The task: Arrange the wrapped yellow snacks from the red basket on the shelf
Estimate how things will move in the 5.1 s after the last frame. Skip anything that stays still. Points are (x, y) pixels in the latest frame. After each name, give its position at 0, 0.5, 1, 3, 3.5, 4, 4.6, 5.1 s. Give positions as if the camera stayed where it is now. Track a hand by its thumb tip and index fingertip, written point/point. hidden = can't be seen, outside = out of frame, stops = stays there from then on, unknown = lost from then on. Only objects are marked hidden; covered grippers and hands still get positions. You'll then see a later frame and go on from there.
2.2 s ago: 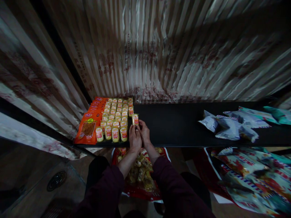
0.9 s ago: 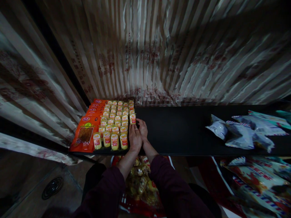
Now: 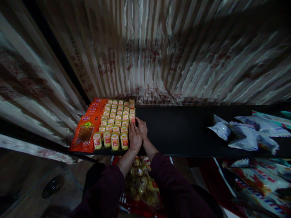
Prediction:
left hand: (136, 127)/(134, 122) (136, 127)/(134, 122) (137, 129)/(136, 125) (140, 198)/(140, 186) (138, 197)/(137, 179) (137, 191)/(137, 180) (137, 191)/(139, 184) (134, 183)/(135, 178)
right hand: (135, 124)/(135, 118) (135, 124)/(134, 119) (138, 127)/(137, 122) (142, 196)/(137, 191) (145, 195)/(139, 183) (147, 190)/(143, 178) (145, 189)/(146, 174) (148, 186)/(149, 175)

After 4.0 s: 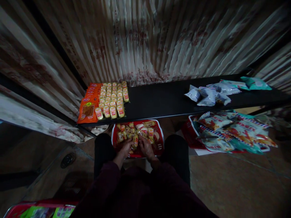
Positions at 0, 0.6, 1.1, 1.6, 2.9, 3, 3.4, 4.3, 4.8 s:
left hand: (134, 144)/(134, 139) (134, 144)/(136, 140) (131, 139)/(132, 137) (133, 135)/(132, 135) (138, 138)/(136, 136) (138, 137)/(136, 136) (136, 137)/(133, 136) (139, 139)/(136, 138) (138, 139)/(136, 137)

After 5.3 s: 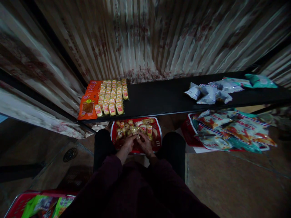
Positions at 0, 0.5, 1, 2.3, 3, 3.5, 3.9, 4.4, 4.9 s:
yellow wrapped snack with red label: (137, 136) (136, 136) (137, 136) (137, 132) (138, 131) (138, 129) (137, 118) (134, 108) (131, 103)
right hand: (138, 138)/(138, 133) (138, 138)/(137, 134) (137, 138)/(137, 135) (140, 136)/(140, 133) (139, 135)/(139, 131) (140, 134)/(141, 129) (138, 124)/(139, 118) (135, 113)/(136, 109) (134, 108)/(133, 104)

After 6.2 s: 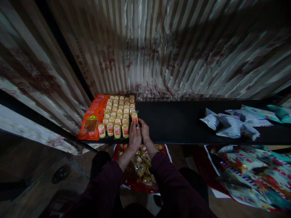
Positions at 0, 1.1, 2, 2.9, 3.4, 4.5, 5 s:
left hand: (137, 127)/(136, 122) (138, 126)/(135, 121) (138, 126)/(135, 120) (139, 126)/(136, 121) (141, 135)/(139, 128) (141, 176)/(142, 169) (142, 175)/(142, 173)
right hand: (137, 124)/(136, 120) (136, 123)/(136, 118) (136, 121)/(135, 115) (137, 121)/(137, 116) (140, 131)/(136, 127) (148, 172)/(144, 169) (148, 172)/(144, 167)

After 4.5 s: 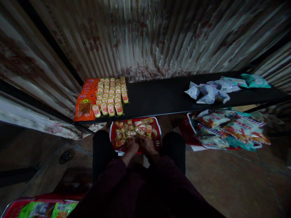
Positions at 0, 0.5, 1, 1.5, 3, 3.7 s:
right hand: (142, 139)/(139, 139) (142, 140)/(139, 137) (143, 139)/(139, 136) (140, 137)/(139, 135) (143, 136)/(143, 133) (142, 136)/(143, 133)

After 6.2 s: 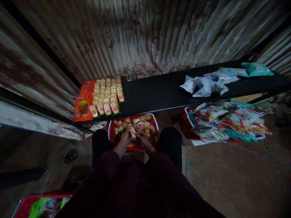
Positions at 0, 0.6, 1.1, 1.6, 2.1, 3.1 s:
yellow wrapped snack with red label: (132, 131) (134, 131) (134, 129) (133, 123) (134, 121) (133, 123)
right hand: (136, 134)/(137, 134) (137, 134)/(137, 132) (137, 133)/(138, 131) (136, 128)/(137, 126) (138, 127)/(137, 125) (141, 127)/(138, 124)

